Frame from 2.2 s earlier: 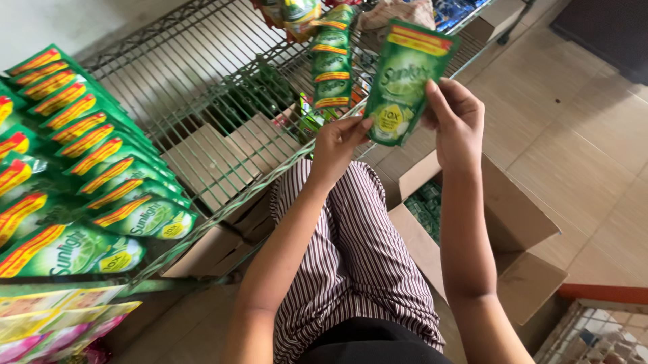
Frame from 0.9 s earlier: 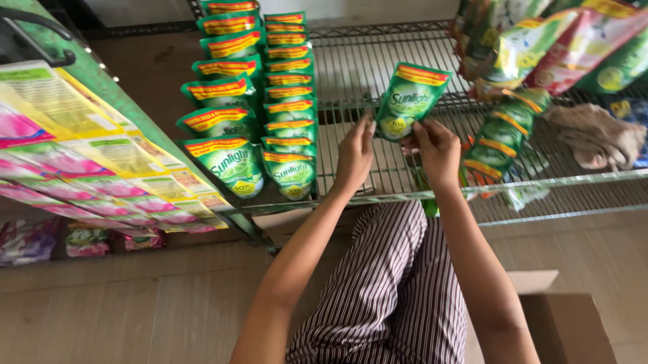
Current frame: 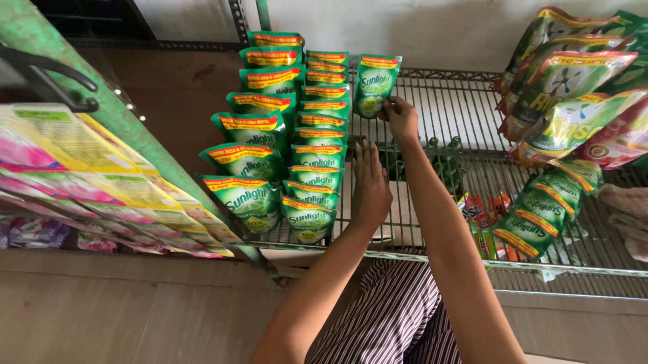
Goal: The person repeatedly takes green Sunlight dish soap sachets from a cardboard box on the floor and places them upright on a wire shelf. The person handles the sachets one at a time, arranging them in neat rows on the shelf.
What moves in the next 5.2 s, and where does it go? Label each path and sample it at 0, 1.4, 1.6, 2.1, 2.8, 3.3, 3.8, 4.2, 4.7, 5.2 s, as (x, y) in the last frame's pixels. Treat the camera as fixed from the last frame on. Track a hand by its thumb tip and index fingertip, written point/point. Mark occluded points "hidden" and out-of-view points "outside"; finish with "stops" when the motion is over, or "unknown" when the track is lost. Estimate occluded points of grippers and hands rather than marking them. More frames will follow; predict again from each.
green Sunlight dish soap sachet: (376, 85) (369, 76) (363, 92) stops
green Sunlight dish soap sachet: (542, 209) (542, 209) (542, 209) (542, 209) (542, 209) (552, 207) (471, 215) (438, 188) (447, 189) (421, 171)
left hand: (383, 172)/(372, 146) (379, 172)/(370, 148) (377, 173)/(372, 149) (409, 191)/(413, 164) (429, 211)/(425, 179) (433, 214)/(431, 184) (443, 244)/(442, 220) (408, 216)/(414, 204) (406, 210)/(413, 203) (383, 183)/(388, 175)
right hand: (385, 102)/(383, 100) (377, 98)/(378, 87) (389, 120)/(394, 98) (508, 245)/(534, 234) (516, 234)/(527, 222) (554, 199)/(554, 196) (502, 203)/(493, 204) (464, 237)/(459, 223) (453, 230)/(456, 227) (428, 193)/(423, 190)

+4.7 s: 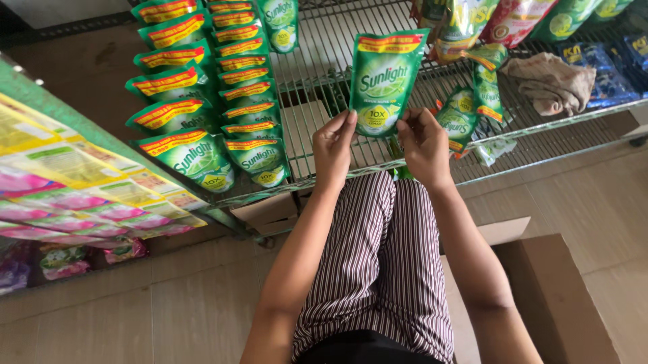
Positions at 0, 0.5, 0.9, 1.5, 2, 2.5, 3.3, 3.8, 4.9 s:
green Sunlight dish soap sachet: (384, 84) (356, 77) (330, 37) (282, 13) (277, 12) (285, 13) stops
green Sunlight dish soap sachet: (459, 117) (459, 117) (459, 117) (459, 117) (459, 117) (459, 117) (459, 117) (459, 117) (391, 93)
left hand: (353, 117)/(359, 110) (329, 102)/(332, 94) (313, 90)/(293, 70) (312, 86)/(294, 68) (309, 85)/(293, 66) (334, 98)/(318, 72) (388, 131)/(382, 100) (383, 130)/(381, 101) (377, 118)/(374, 116)
right hand: (400, 123)/(402, 120) (370, 98)/(366, 97) (348, 54)/(343, 56) (301, 27)/(297, 24) (296, 32)/(293, 28) (342, 97)/(345, 82) (454, 145)/(464, 127) (450, 142)/(455, 131) (409, 80)/(403, 77)

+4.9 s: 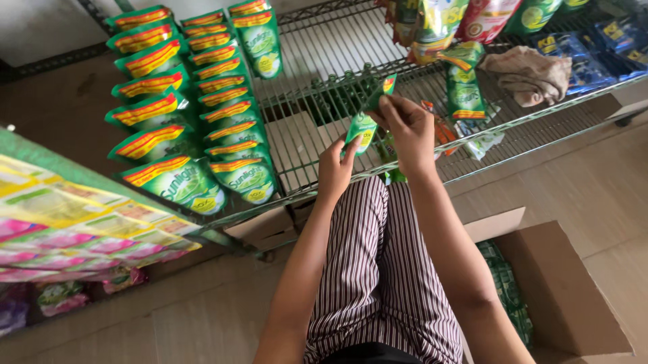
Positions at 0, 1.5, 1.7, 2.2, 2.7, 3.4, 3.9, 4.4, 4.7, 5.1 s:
green Sunlight dish soap sachet: (370, 116) (359, 149) (358, 153) (362, 145) (354, 102) (342, 98) (288, 52) (260, 46) stops
left hand: (359, 140)/(357, 136) (349, 169)/(353, 180) (340, 172)/(359, 186) (353, 169)/(349, 152) (332, 127)/(333, 117) (301, 107)/(297, 88) (284, 110)/(254, 87) (281, 112)/(256, 84) stops
right hand: (385, 102)/(379, 99) (390, 159)/(386, 150) (393, 165)/(390, 156) (395, 181)/(395, 166) (373, 164)/(387, 121) (364, 104)/(359, 102) (307, 57)/(306, 54) (277, 48)/(274, 47) stops

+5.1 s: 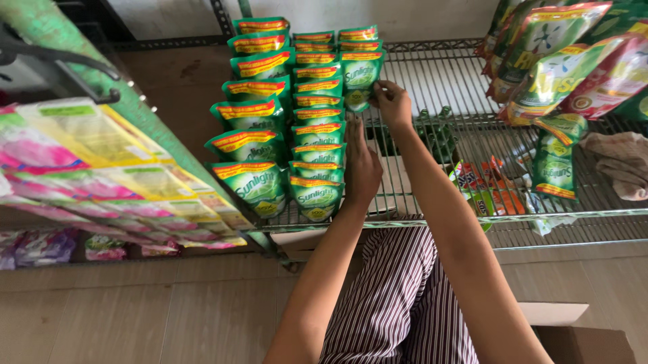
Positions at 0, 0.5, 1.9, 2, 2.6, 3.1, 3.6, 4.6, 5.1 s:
green Sunlight dish soap sachet: (555, 168) (555, 168) (556, 167) (555, 168) (546, 179) (463, 181) (466, 163) (436, 161) (446, 174)
left hand: (368, 149)/(358, 119) (377, 142)/(366, 117) (445, 184)/(439, 156) (444, 185)/(438, 157) (447, 186)/(437, 161) (440, 193)/(440, 186) (446, 187)/(441, 186) (428, 177)/(406, 157) (425, 170)/(401, 158)
right hand: (376, 85)/(374, 84) (386, 122)/(391, 108) (542, 186)/(576, 184) (543, 190)/(574, 180) (564, 163)/(574, 153) (472, 160)/(476, 152) (474, 193)/(477, 189) (467, 186)/(467, 181) (477, 198)/(476, 194)

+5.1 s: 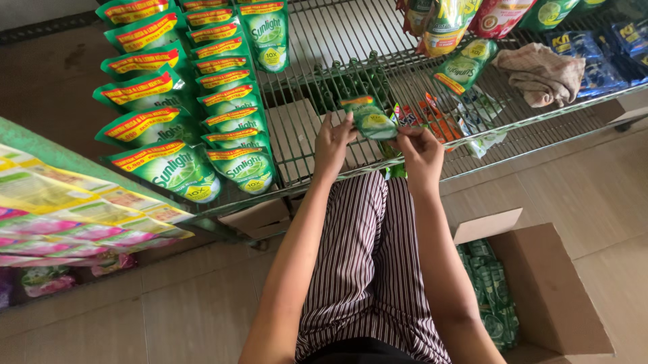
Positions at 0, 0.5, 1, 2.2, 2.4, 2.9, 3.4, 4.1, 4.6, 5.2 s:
green Sunlight dish soap sachet: (369, 117) (363, 107) (347, 102) (279, 39) (277, 39) (277, 41) (263, 35) stops
green Sunlight dish soap sachet: (465, 66) (465, 66) (465, 66) (465, 66) (465, 66) (465, 66) (465, 66) (458, 66) (458, 72) (400, 108)
left hand: (350, 119)/(328, 112) (345, 111)/(345, 100) (314, 117)/(302, 96) (304, 107)/(289, 84) (303, 109)/(293, 87) (302, 114)/(292, 89) (316, 113)/(306, 82) (364, 118)/(357, 89) (366, 121)/(354, 92) (380, 130)/(370, 117)
right hand: (401, 135)/(400, 130) (394, 137)/(395, 122) (366, 113)/(363, 117) (294, 45)/(293, 44) (293, 45)/(291, 46) (294, 48)/(293, 47) (360, 102)/(369, 70) (432, 92)/(447, 78) (432, 90)/(438, 89) (421, 78)/(428, 68)

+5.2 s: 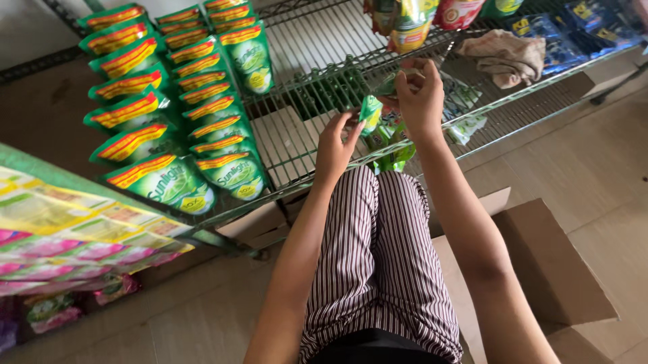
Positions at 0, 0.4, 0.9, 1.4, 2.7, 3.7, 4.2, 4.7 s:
green Sunlight dish soap sachet: (383, 103) (359, 92) (348, 103) (341, 101) (256, 58) (243, 65) (243, 56) hidden
left hand: (366, 126)/(356, 115) (345, 118)/(346, 114) (344, 138)/(342, 120) (337, 143)/(331, 119) (283, 133)/(262, 112) (281, 131)/(262, 109) (284, 127)/(265, 102) (407, 153)/(420, 126)
right hand: (397, 72)/(403, 62) (387, 94)/(394, 75) (374, 139)/(373, 126) (378, 141)/(377, 128) (275, 69)/(272, 72) (262, 73)/(260, 78) (271, 79)/(273, 62) (409, 156)/(424, 139)

